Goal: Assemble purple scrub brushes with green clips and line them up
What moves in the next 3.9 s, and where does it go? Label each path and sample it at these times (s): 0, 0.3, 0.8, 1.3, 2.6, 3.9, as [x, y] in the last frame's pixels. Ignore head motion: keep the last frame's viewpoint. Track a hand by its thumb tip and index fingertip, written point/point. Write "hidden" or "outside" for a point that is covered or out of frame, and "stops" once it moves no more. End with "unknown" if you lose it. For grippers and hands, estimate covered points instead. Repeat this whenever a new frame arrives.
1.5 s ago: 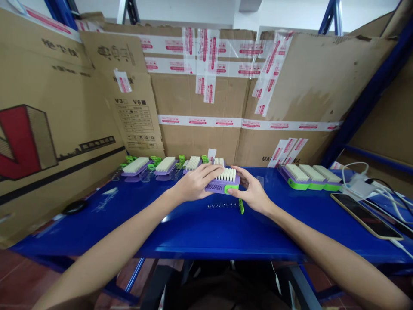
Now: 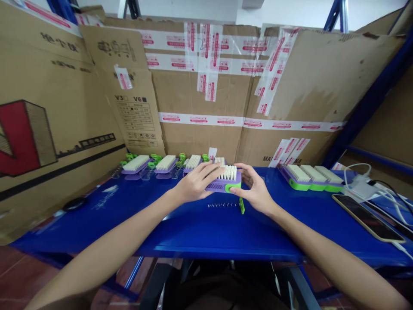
green U-shaped clip: [233, 187] [233, 190] [233, 190] [233, 187] [238, 197] [236, 193]
left hand: [217, 185]/[226, 168] [218, 187]/[227, 170] [219, 189]/[228, 172] [219, 186]/[226, 170] [219, 198]/[217, 159] [225, 194]/[216, 166]
right hand: [228, 190]/[234, 167] [229, 192]/[231, 168] [227, 191]/[228, 171] [226, 189]/[232, 169] [225, 199]/[232, 164] [225, 193]/[235, 163]

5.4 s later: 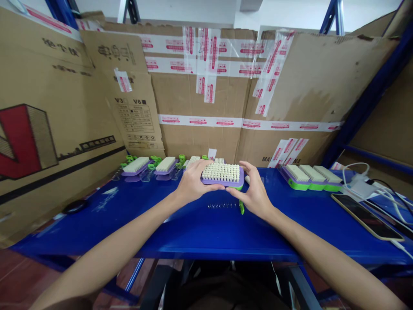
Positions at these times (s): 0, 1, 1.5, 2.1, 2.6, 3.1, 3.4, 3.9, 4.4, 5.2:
purple scrub brush with white bristles: [223, 175] [221, 181] [221, 176] [223, 181] [222, 187] [220, 187] [221, 183] [221, 183] [222, 180] [219, 186]
green U-shaped clip: [236, 188] [230, 196] [232, 190] hidden hidden hidden hidden hidden hidden hidden
left hand: [224, 190]/[214, 163] [219, 192]/[215, 169] [221, 189]/[213, 164] [224, 199]/[217, 167] [220, 205]/[218, 172] [216, 199]/[217, 174] [215, 188]/[218, 174] [211, 184]/[218, 175] [214, 187]/[219, 171] [210, 181]/[220, 173]
right hand: [226, 188]/[238, 161] [226, 198]/[231, 167] [227, 190]/[238, 162] [224, 194]/[238, 170] [224, 200]/[233, 170] [227, 201]/[228, 174] [228, 194]/[227, 172] [230, 198]/[227, 175] [231, 192]/[233, 168] [226, 201]/[226, 174]

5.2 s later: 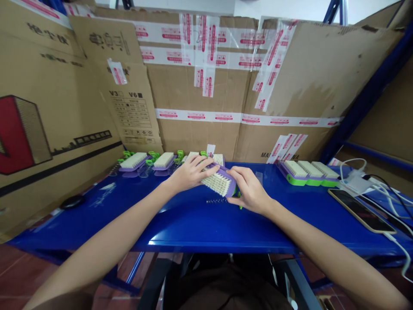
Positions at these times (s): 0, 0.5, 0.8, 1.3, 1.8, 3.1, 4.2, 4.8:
purple scrub brush with white bristles: [217, 182] [216, 183] [216, 183] [219, 186] [216, 178] [223, 174] [224, 171] [224, 171]
green U-shaped clip: hidden [234, 183] [233, 183] [233, 183] [232, 183] hidden [240, 177] [239, 176]
left hand: [209, 176]/[218, 169] [205, 172]/[218, 173] [206, 173]/[218, 172] [207, 175]/[222, 174] [206, 170]/[220, 175] [220, 189]/[220, 164] [221, 173]/[221, 160] [220, 172]/[221, 161]
right hand: [224, 196]/[224, 170] [224, 198]/[218, 181] [225, 198]/[223, 175] [223, 201]/[221, 175] [227, 191]/[218, 191] [227, 187]/[234, 159] [228, 178]/[232, 165] [230, 178]/[233, 163]

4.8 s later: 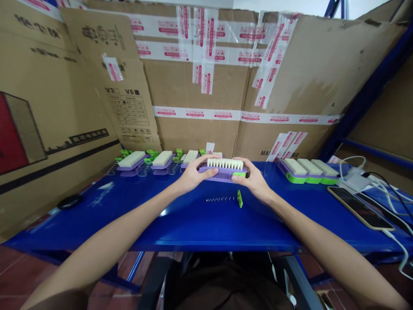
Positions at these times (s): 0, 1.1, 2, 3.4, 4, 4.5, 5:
purple scrub brush with white bristles: [224, 170] [224, 170] [202, 147] [215, 163] [220, 166] [225, 160] [225, 159]
green U-shaped clip: [239, 175] [240, 177] [246, 167] [231, 189] stops
left hand: [220, 171]/[221, 160] [219, 170]/[221, 160] [192, 143]/[195, 142] [210, 159]/[210, 152] [213, 165]/[214, 155] [207, 155]/[209, 150] [207, 156]/[207, 151]
right hand: [230, 177]/[233, 162] [232, 177]/[233, 162] [239, 171]/[241, 154] [227, 180]/[231, 167] [230, 176]/[231, 163] [238, 165]/[238, 160] [234, 171]/[238, 158]

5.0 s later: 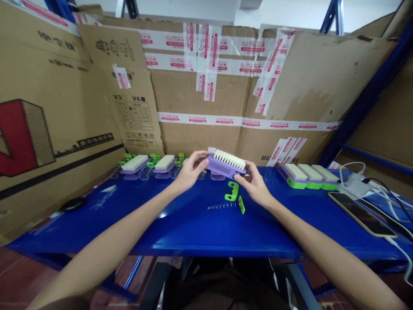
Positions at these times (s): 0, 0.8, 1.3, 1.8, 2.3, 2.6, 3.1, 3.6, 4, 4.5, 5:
purple scrub brush with white bristles: [226, 164] [227, 164] [227, 165] [227, 166] [238, 162] [240, 167] [242, 166] [242, 168] [241, 169] [239, 172] [236, 172]
left hand: [209, 160]/[209, 155] [214, 171]/[211, 154] [213, 170]/[207, 162] [213, 169]/[207, 161] [212, 168]/[209, 159] [213, 169]/[211, 161] [215, 173]/[215, 169] [217, 183]/[220, 175] [218, 186]/[220, 175] stops
right hand: [235, 175]/[239, 163] [232, 180]/[240, 163] [232, 179]/[241, 164] [230, 181]/[242, 166] [235, 174]/[252, 166] [235, 174]/[251, 169] [238, 173]/[254, 170] [238, 174]/[253, 171] [237, 176]/[251, 172] [238, 179]/[248, 175] [239, 182]/[243, 170]

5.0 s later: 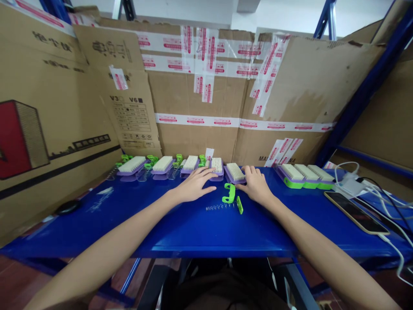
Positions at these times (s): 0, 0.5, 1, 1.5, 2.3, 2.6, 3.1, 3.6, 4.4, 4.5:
purple scrub brush with white bristles: [234, 173] [234, 173] [242, 171] [244, 170] stops
green U-shaped clip: [230, 194] [230, 194] [230, 194] [230, 194] [230, 193] [231, 190] [231, 183] stops
metal spring with green end plate: [229, 206] [229, 206] [229, 206] [229, 206] [229, 206] [230, 204] [222, 196] [215, 190] stops
left hand: [216, 188]/[219, 177] [216, 188]/[219, 178] [216, 188]/[219, 178] [216, 188]/[218, 177] [222, 202]/[214, 200] [221, 208]/[217, 203] [221, 185]/[219, 183] [220, 181]/[221, 178] [216, 175]/[219, 168] [215, 174]/[218, 168]
right hand: [237, 183]/[240, 171] [240, 179]/[231, 177] [247, 178]/[239, 173] [244, 177]/[237, 169] [223, 197]/[226, 195] [226, 191]/[227, 194] [232, 181]/[232, 184] [232, 184]/[231, 186] stops

